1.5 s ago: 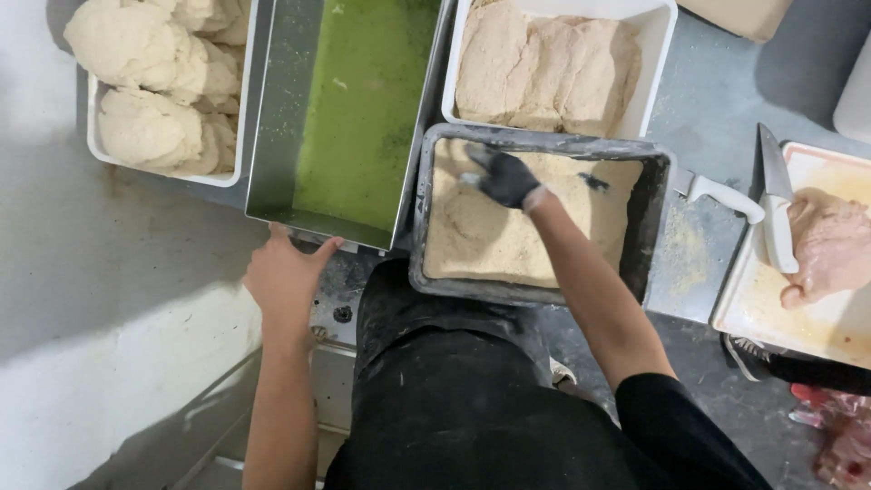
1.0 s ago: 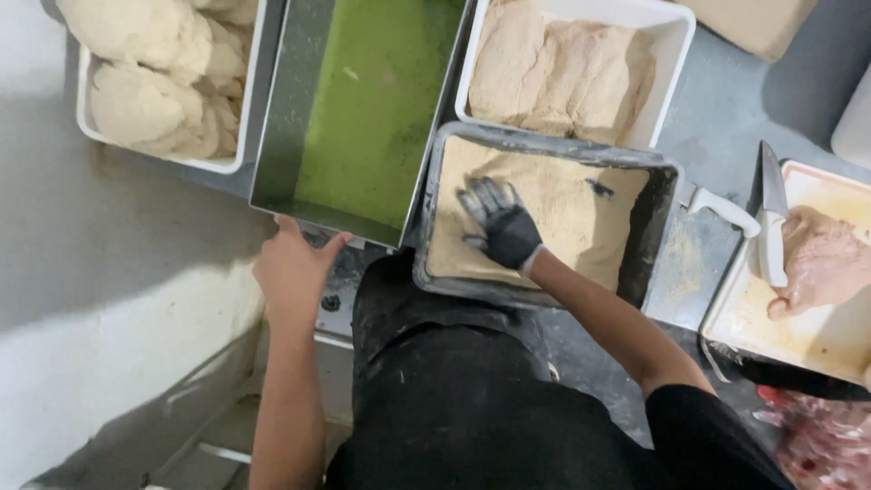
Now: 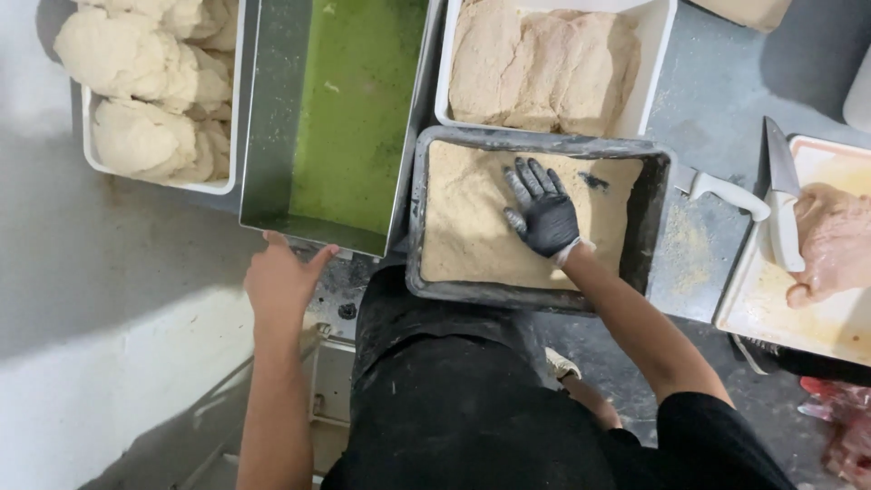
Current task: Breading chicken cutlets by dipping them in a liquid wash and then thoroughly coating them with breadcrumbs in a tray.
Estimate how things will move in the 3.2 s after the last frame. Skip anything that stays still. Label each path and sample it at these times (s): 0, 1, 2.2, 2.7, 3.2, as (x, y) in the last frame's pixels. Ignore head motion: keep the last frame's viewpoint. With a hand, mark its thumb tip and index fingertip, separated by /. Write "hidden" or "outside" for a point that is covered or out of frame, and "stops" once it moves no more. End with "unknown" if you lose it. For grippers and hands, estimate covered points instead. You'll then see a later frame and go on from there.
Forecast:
breaded chicken cutlet: hidden hidden (539, 209) (523, 206) (589, 221)
brown cardboard sheet: (744, 11) (744, 11) (744, 11) (744, 11) outside
left hand: (344, 251)/(273, 243) (333, 244)/(269, 234) (336, 251)/(279, 229) outside outside
right hand: (500, 216)/(499, 174) (459, 229)/(453, 187) (537, 215)/(561, 190) (533, 225)/(568, 186) (620, 216)/(605, 202)

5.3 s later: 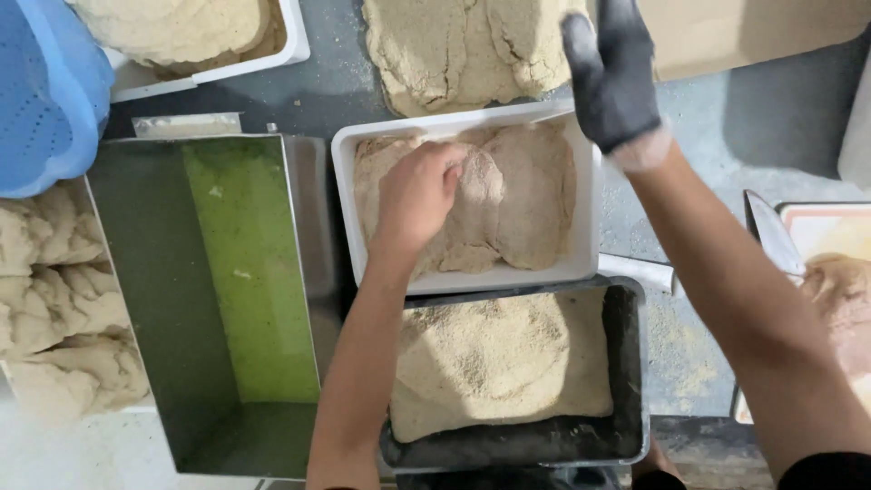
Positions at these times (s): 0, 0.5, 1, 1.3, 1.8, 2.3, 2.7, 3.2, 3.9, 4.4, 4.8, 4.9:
thin crumb-dusted chicken cutlet: (476, 197) (476, 190) (364, 230) (287, 341) (323, 264) (317, 292) (258, 352) (236, 364) (412, 343) (509, 302) stops
left hand: (452, 169)/(456, 166) (458, 175)/(458, 159) (265, 415)/(237, 414) (173, 484)/outside (272, 291)/(278, 291) (253, 334)/(260, 332) (177, 461)/(187, 452) (162, 474)/(161, 472) outside (330, 327)/(334, 321) (344, 319)/(345, 313) (343, 316)/(345, 315)

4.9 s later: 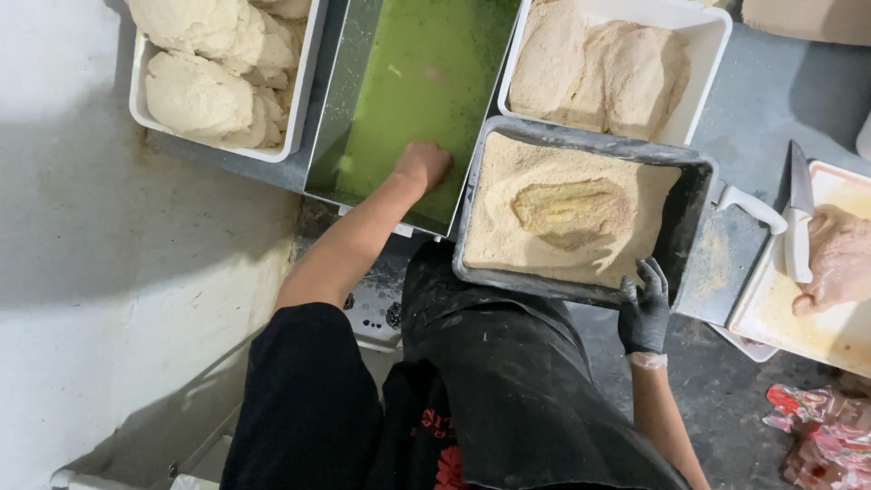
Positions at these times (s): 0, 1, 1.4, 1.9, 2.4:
left hand: (432, 173)/(431, 175) (405, 169)/(395, 150) (391, 150)/(378, 135) stops
right hand: (628, 278)/(641, 261) (577, 274)/(596, 245) (490, 280)/(482, 262) (475, 249)/(473, 234) (598, 212)/(625, 175)

